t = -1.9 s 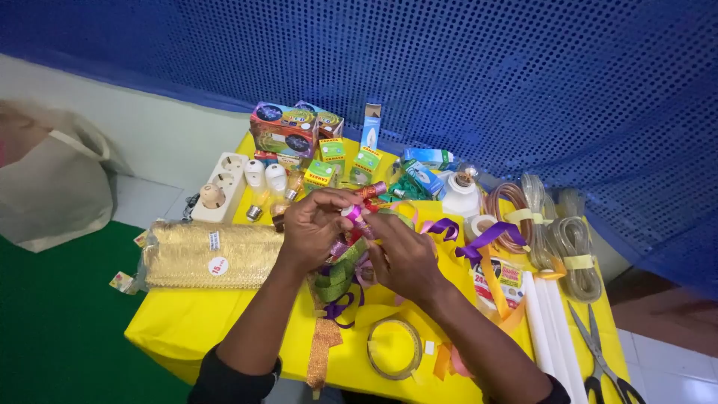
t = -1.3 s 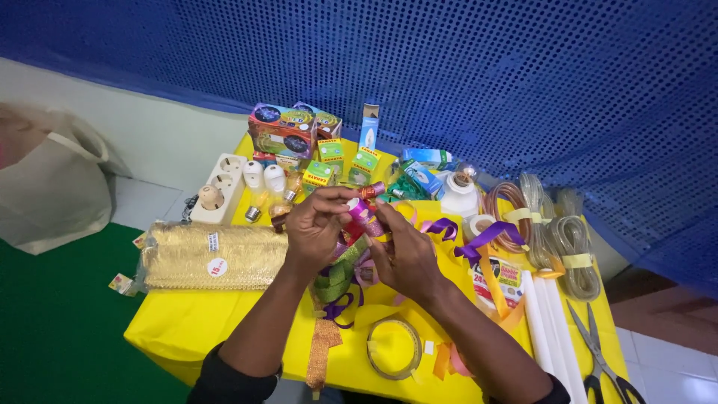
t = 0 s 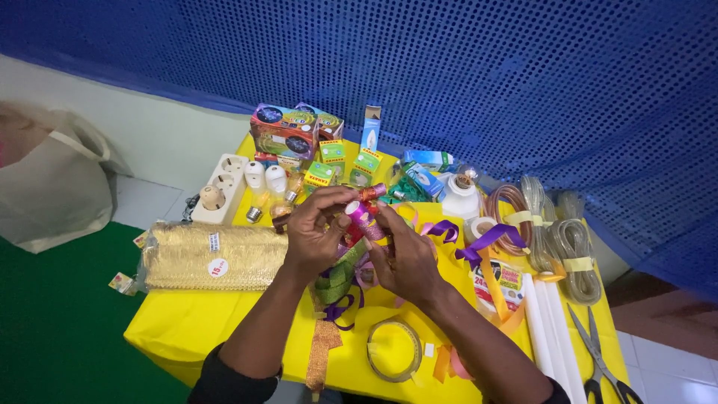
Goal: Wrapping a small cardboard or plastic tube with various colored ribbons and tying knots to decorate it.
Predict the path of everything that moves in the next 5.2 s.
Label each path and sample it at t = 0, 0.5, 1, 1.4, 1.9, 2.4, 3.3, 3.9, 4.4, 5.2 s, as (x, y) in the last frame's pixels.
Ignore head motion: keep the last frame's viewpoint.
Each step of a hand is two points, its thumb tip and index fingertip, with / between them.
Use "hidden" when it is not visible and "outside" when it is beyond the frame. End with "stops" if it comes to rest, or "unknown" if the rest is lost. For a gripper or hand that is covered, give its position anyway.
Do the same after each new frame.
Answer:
pink tube wrapped in yellow and magenta ribbon: (374, 231) (372, 232) (373, 228) (373, 226) (363, 205) (328, 185) (302, 180) (357, 217) (349, 243) (355, 244)
left hand: (348, 215)/(351, 197) (352, 213)/(359, 205) (345, 215)/(353, 195) (351, 219)/(353, 195) (341, 212)/(340, 172) (312, 185)/(306, 173) (276, 179)/(271, 161) (360, 219)/(347, 194) (366, 221)/(367, 188) (369, 230)/(375, 198)
right hand: (370, 241)/(379, 206) (368, 242)/(377, 207) (371, 241)/(382, 205) (367, 238)/(381, 200) (375, 231)/(381, 196) (445, 191)/(448, 162) (407, 206)/(403, 185) (367, 247)/(356, 220) (387, 222)/(377, 213) (389, 218)/(384, 224)

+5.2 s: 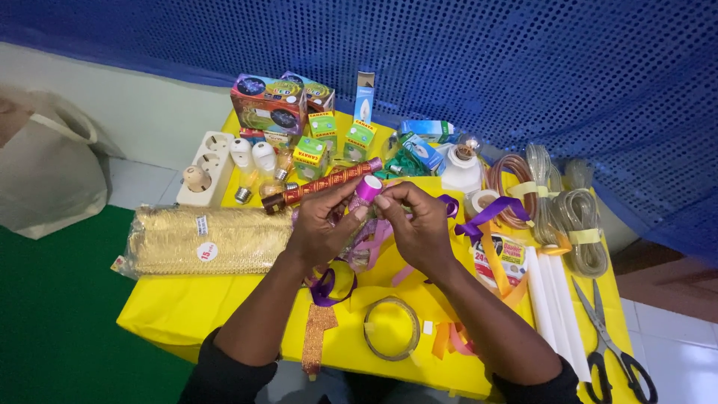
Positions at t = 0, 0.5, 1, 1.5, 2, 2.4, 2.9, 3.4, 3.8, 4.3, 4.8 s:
pink tube wrapped in yellow and magenta ribbon: (344, 224) (342, 225) (344, 226) (330, 225) (296, 206) (326, 178) (297, 174) (294, 182) (294, 183) (296, 177) (302, 179)
left hand: (359, 209)/(366, 175) (356, 206)/(362, 174) (358, 213)/(366, 182) (324, 185)/(334, 162) (255, 169)/(267, 162) (346, 192)/(350, 168) (335, 184)/(329, 167) (335, 189)/(326, 176) (334, 189)/(327, 175) (318, 182)/(315, 167) (322, 183)/(318, 168)
right hand: (381, 195)/(376, 202) (381, 196)/(372, 195) (379, 202)/(372, 203) (371, 204)/(364, 201) (340, 249)/(332, 235) (379, 199)/(364, 209) (378, 199)/(378, 173) (375, 205)/(378, 185) (370, 208)/(374, 179) (375, 207)/(386, 175) (380, 202)/(388, 177)

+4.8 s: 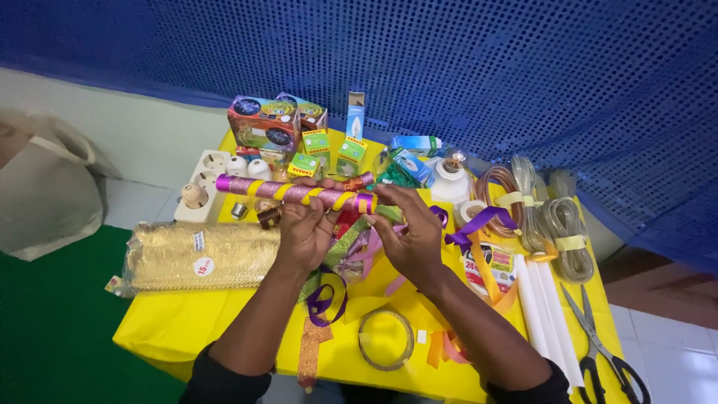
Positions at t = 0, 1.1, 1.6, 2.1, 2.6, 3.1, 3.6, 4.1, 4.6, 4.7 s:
pink tube wrapped in yellow and magenta ribbon: (296, 194) (300, 198) (295, 201) (292, 203) (293, 203) (291, 204) (294, 200) (290, 196) (347, 211) (351, 209)
left hand: (316, 198)/(312, 184) (324, 202)/(316, 186) (320, 208)/(310, 192) (318, 205)/(307, 191) (327, 209)/(315, 194) (327, 208)/(315, 195) (313, 202)/(308, 189) (317, 201)/(312, 187) (382, 248)/(372, 242) (382, 240)/(367, 245)
right hand: (372, 215)/(378, 190) (375, 214)/(382, 191) (372, 221)/(383, 192) (367, 221)/(374, 188) (384, 209)/(378, 188) (380, 214)/(378, 187) (373, 224)/(372, 190) (374, 221)/(370, 198) (367, 221)/(365, 205) (362, 225)/(364, 206)

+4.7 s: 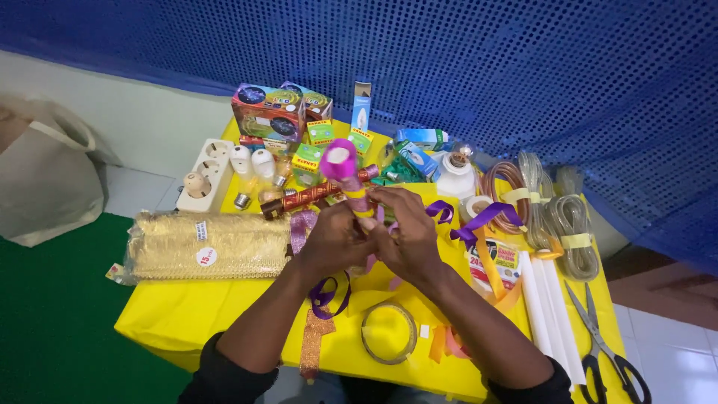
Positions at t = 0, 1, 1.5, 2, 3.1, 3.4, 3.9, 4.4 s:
left hand: (388, 231)/(373, 236) (321, 190)/(318, 168) (308, 185)/(298, 188) (320, 192)/(309, 187) (313, 189)/(309, 190) (247, 172)/(280, 179) (312, 184)/(316, 169) (307, 188)/(312, 170)
right hand: (368, 216)/(371, 197) (361, 216)/(347, 196) (373, 210)/(353, 191) (380, 204)/(361, 194) (378, 205)/(359, 198) (367, 210)/(353, 206) (369, 212)/(351, 205) (362, 215)/(351, 201)

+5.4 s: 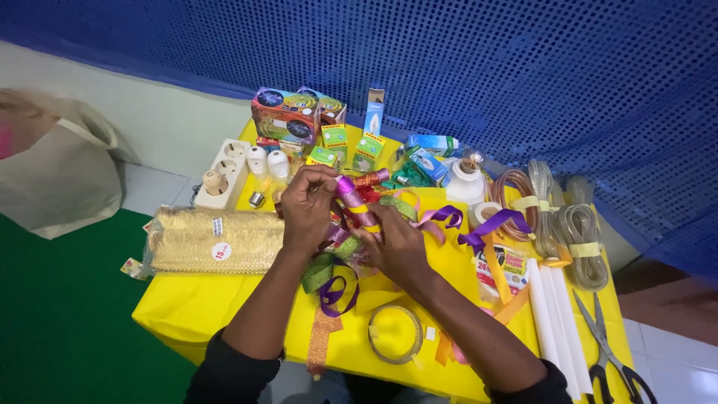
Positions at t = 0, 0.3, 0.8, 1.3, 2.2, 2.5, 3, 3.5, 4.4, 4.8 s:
left hand: (333, 177)/(334, 182) (337, 187)/(335, 189) (341, 191)/(336, 190) (343, 194)/(337, 192) (351, 202)/(348, 181) (353, 200)/(350, 178) (354, 199)/(350, 175) (351, 205)/(351, 182) stops
right hand: (359, 228)/(368, 207) (364, 227)/(366, 202) (370, 196)/(357, 211) (366, 183)/(366, 191) (389, 194)/(380, 200) (387, 198)/(379, 199) (391, 198)/(382, 200) (390, 205)/(379, 207) (377, 216)/(376, 221) (353, 222)/(362, 206)

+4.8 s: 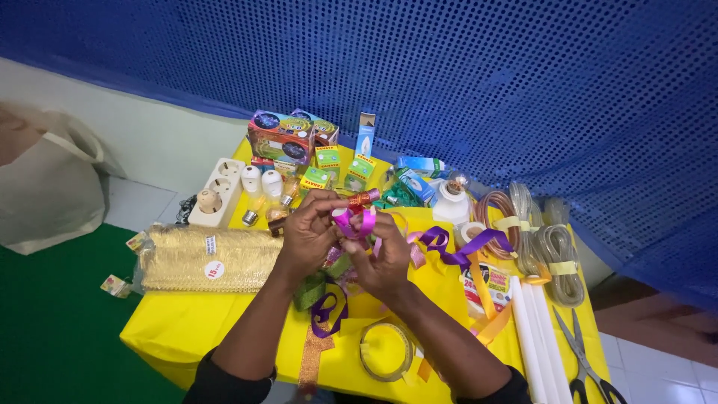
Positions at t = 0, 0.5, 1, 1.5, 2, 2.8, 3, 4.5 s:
pink tube wrapped in yellow and magenta ribbon: (353, 239) (356, 238) (355, 234) (358, 231) (356, 230) (367, 227) (365, 225) (351, 235)
left hand: (349, 227)/(348, 200) (351, 232)/(349, 202) (346, 227)/(342, 202) (348, 226)/(341, 199) (341, 222)/(337, 197) (335, 213)/(330, 214) (328, 210)/(324, 213) (335, 211)/(331, 209)
right hand: (349, 243)/(357, 228) (355, 239)/(363, 217) (342, 246)/(348, 205) (344, 237)/(361, 196) (342, 234)/(349, 207) (356, 226)/(355, 200) (358, 224)/(357, 196) (348, 236)/(338, 216)

